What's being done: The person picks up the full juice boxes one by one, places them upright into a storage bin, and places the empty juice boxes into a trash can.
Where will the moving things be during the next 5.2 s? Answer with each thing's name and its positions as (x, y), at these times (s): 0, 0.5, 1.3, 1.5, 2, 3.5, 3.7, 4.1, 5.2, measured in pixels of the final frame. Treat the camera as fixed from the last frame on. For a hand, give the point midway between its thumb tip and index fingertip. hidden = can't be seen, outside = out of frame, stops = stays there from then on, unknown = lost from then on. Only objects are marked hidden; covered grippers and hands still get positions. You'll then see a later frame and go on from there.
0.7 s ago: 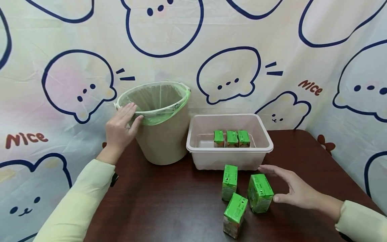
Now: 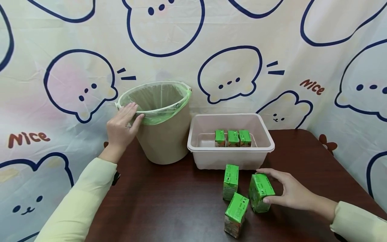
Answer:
green juice box: (261, 193) (262, 184) (248, 147) (237, 136) (200, 104) (156, 91) (155, 95) (158, 97) hidden
right hand: (255, 183) (257, 175) (246, 141) (235, 129) (198, 96) (149, 84) (149, 88) (151, 92) (155, 94)

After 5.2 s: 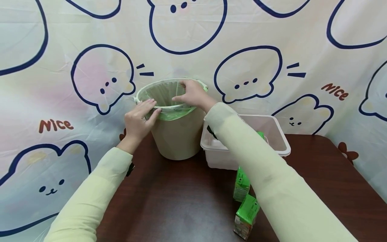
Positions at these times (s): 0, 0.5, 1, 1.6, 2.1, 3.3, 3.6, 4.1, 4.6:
green and orange juice box: (247, 217) (247, 217) (247, 217) (247, 217) (247, 217) (247, 217) (247, 216) (244, 212) (233, 191)
right hand: (172, 91) (180, 87) (191, 92) (211, 109) (221, 147) (237, 210) (239, 214) (239, 212) (231, 188)

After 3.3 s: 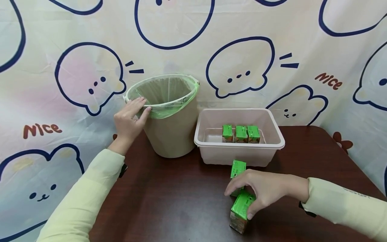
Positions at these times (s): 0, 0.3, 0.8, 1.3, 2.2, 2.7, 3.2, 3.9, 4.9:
green and orange juice box: (241, 212) (241, 212) (239, 208) (227, 188) (207, 128) (195, 86) (181, 68) (173, 86) (171, 92)
right hand: (231, 206) (233, 210) (233, 208) (224, 185) (208, 123) (198, 77) (180, 60) (166, 78) (162, 86)

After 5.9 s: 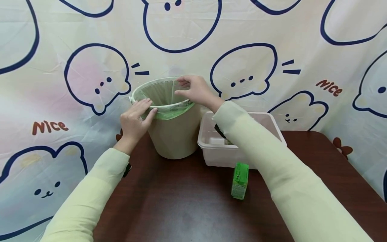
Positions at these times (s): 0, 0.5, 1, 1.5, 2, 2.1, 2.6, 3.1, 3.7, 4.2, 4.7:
green juice box: (240, 181) (240, 181) (240, 181) (240, 181) (240, 181) (240, 181) (240, 181) (240, 181) (240, 180) (238, 179) (230, 167)
right hand: (172, 87) (184, 89) (201, 95) (217, 114) (226, 134) (227, 138) (232, 161) (234, 170) (232, 174) (229, 171) (221, 158)

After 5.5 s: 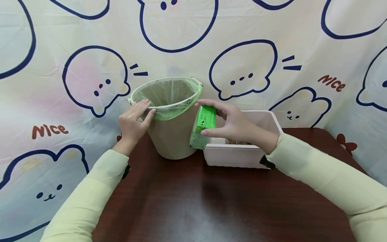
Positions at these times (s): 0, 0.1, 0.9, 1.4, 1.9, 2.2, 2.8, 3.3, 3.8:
green juice box: (203, 126) (200, 120) (182, 73) (173, 86) (170, 90) (169, 93) (171, 94) hidden hidden
right hand: (196, 117) (194, 110) (180, 59) (166, 73) (163, 81) (162, 86) (164, 92) (166, 89) (172, 86)

